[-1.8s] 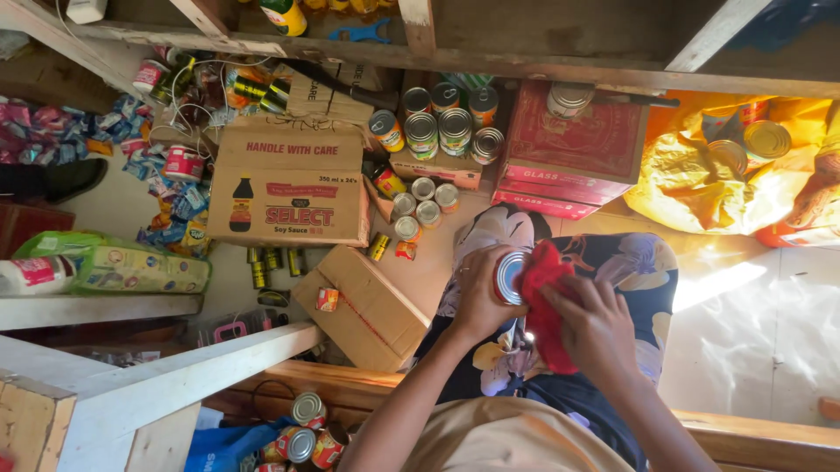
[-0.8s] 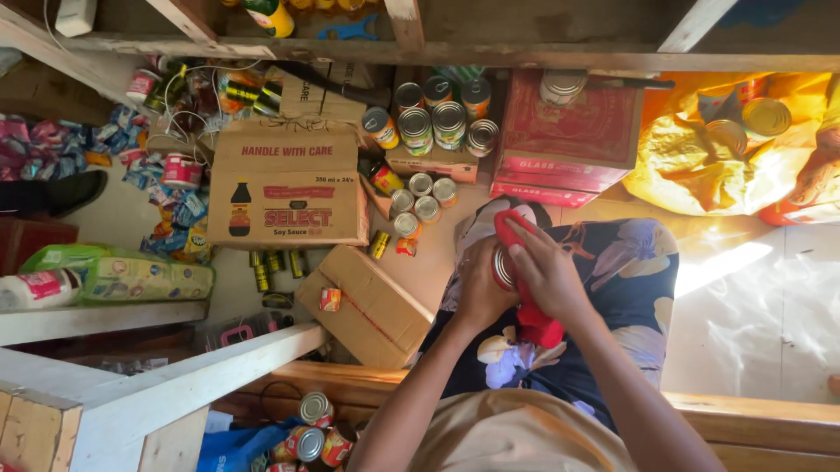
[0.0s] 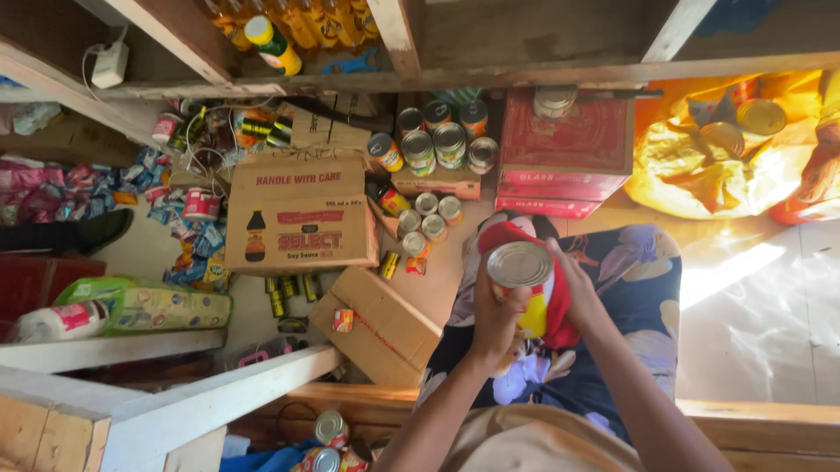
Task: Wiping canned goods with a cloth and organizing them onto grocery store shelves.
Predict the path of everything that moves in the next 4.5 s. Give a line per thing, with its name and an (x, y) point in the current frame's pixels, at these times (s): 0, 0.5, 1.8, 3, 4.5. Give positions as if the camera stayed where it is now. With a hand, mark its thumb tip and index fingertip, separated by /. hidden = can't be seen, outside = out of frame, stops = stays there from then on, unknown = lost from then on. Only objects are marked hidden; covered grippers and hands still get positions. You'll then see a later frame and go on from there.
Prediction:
red cloth: (556, 295) (558, 312) (554, 288) (549, 245) (547, 271)
red and yellow Alaska milk can: (522, 283) (521, 292) (523, 262) (516, 272) (482, 264)
left hand: (526, 287)/(512, 257) (516, 307)/(500, 252) (487, 251)/(495, 223) (554, 308)/(504, 239) (437, 265)/(494, 242)
right hand: (556, 277)/(552, 249) (554, 259)/(522, 264) (562, 261)/(559, 228) (563, 257)/(546, 245) (514, 291)/(535, 239)

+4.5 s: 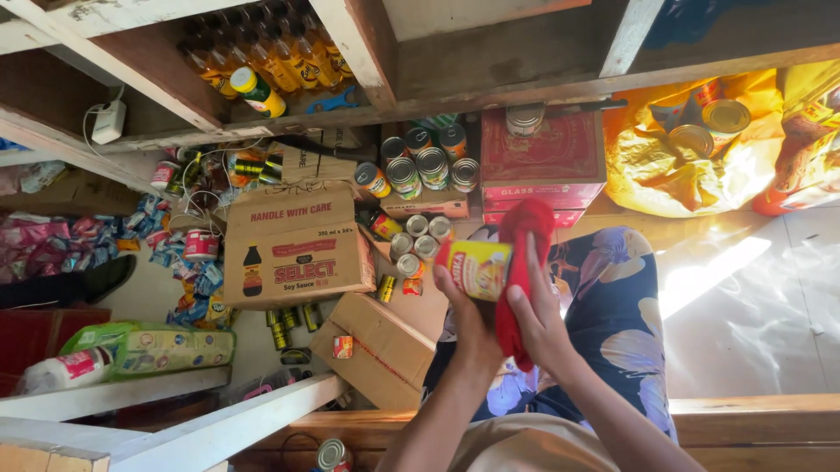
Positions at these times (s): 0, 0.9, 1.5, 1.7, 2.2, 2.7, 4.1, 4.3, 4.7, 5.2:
red cloth: (522, 262) (482, 291) (460, 317) (493, 321) (457, 293) (457, 293) hidden hidden hidden hidden
red and yellow Alaska milk can: (476, 269) (471, 272) (468, 274) (406, 267) (410, 154) outside outside outside outside outside
left hand: (432, 273)/(487, 247) (510, 311)/(484, 268) (472, 303)/(445, 258) (437, 279)/(394, 236) (406, 155)/(392, 106) outside outside outside outside outside
right hand: (507, 291)/(524, 240) (475, 326)/(461, 276) (488, 347)/(467, 309) (508, 354)/(490, 313) (487, 226)/(498, 157) (418, 22)/outside outside outside outside outside

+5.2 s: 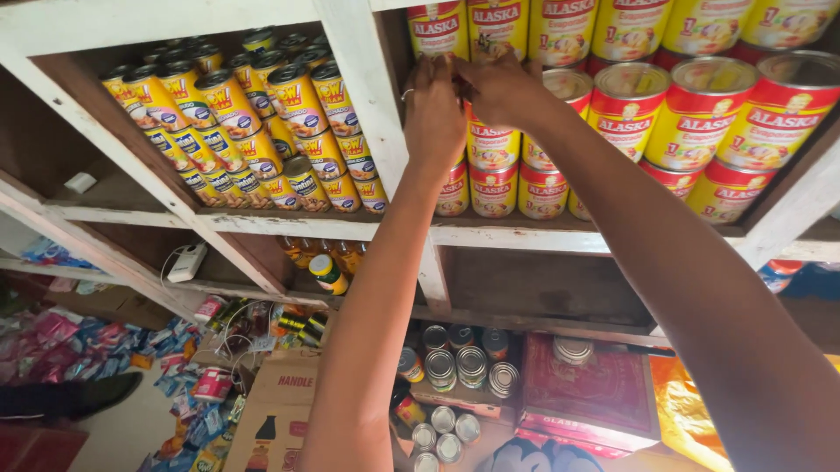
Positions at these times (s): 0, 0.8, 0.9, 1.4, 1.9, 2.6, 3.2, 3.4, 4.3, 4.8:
red and yellow Alaska milk can: (427, 464) (427, 464) (427, 464) (427, 464) (427, 464) (427, 464) (419, 440) (426, 441) outside outside
left hand: (453, 92)/(441, 53) (467, 87)/(454, 64) (469, 85)/(458, 66) (479, 217)/(498, 163) outside/(458, 459) outside/(405, 456) (439, 468)/(412, 451) (444, 469)/(415, 450) outside/(497, 456) outside/(508, 461)
right hand: (461, 92)/(451, 65) (471, 91)/(452, 64) (472, 91)/(454, 62) outside/(512, 433) outside outside/(507, 455) outside/(520, 445) outside/(524, 446) outside/(565, 451) outside

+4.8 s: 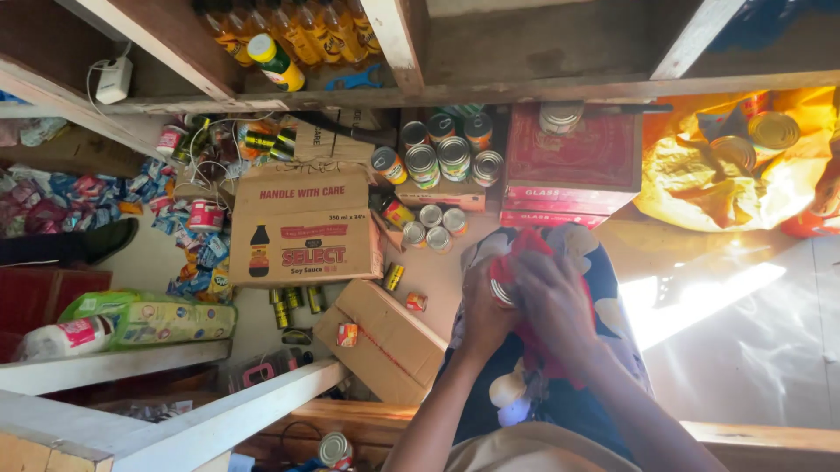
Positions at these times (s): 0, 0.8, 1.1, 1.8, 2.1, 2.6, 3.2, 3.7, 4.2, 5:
red cloth: (541, 288) (552, 332) (504, 272) (518, 313) (547, 320) (555, 328) (556, 331) (553, 347) (542, 311) (572, 316)
red and yellow Alaska milk can: (504, 286) (498, 279) (494, 280) (485, 282) (508, 308) (519, 317) (530, 335) (529, 338) (499, 284) (495, 288)
left hand: (525, 303)/(501, 262) (515, 294)/(489, 255) (521, 295)/(498, 259) (522, 311)/(485, 260) (540, 330)/(506, 257) (511, 314)/(501, 253) (524, 317)/(519, 274) (486, 307)/(496, 268) (492, 276)/(491, 252) (461, 268)/(484, 243)
right hand: (530, 301)/(516, 274) (564, 302)/(550, 291) (478, 309)/(475, 266) (529, 281)/(513, 247) (548, 280)/(535, 256) (549, 264)/(518, 264) (546, 263)/(527, 259) (556, 277)/(515, 280) (550, 299)/(544, 277) (587, 310)/(574, 283)

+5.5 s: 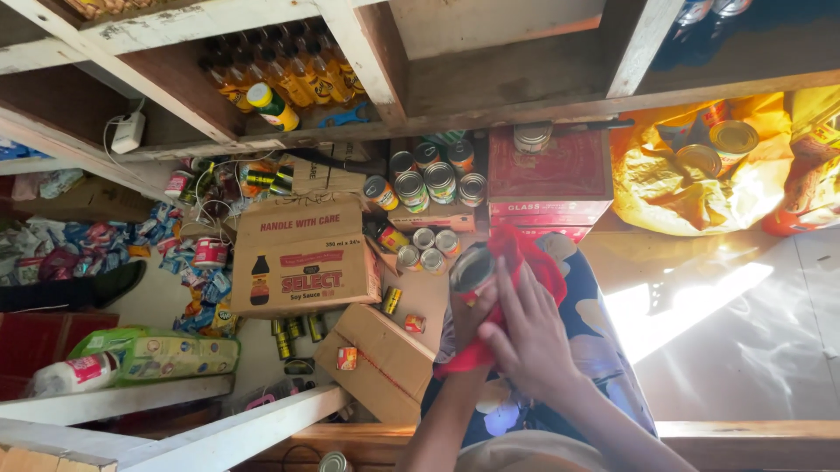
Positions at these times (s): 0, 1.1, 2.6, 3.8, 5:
red cloth: (522, 282) (557, 334) (528, 288) (528, 288) hidden
red and yellow Alaska milk can: (475, 275) (492, 292) (578, 105) outside outside
left hand: (490, 294)/(483, 263) (508, 305)/(482, 259) (608, 154)/(568, 82) outside outside
right hand: (491, 316)/(510, 256) (586, 281)/(572, 279) (572, 180)/(619, 92) outside outside

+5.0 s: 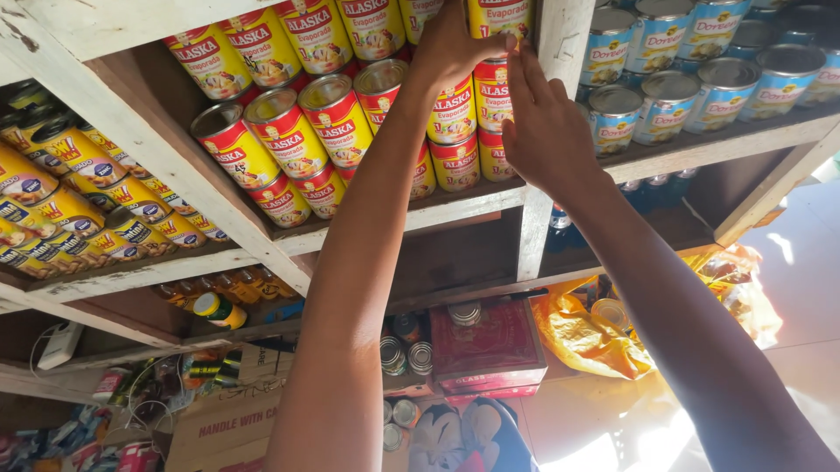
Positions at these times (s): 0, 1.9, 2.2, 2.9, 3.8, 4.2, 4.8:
red and yellow Alaska milk can: (396, 434) (396, 434) (387, 433) (362, 432) outside outside outside
left hand: (509, 41)/(485, 3) (422, 461)/(395, 448) (422, 439)/(383, 445) (392, 443)/(360, 436) outside outside outside
right hand: (509, 124)/(517, 45) outside unknown

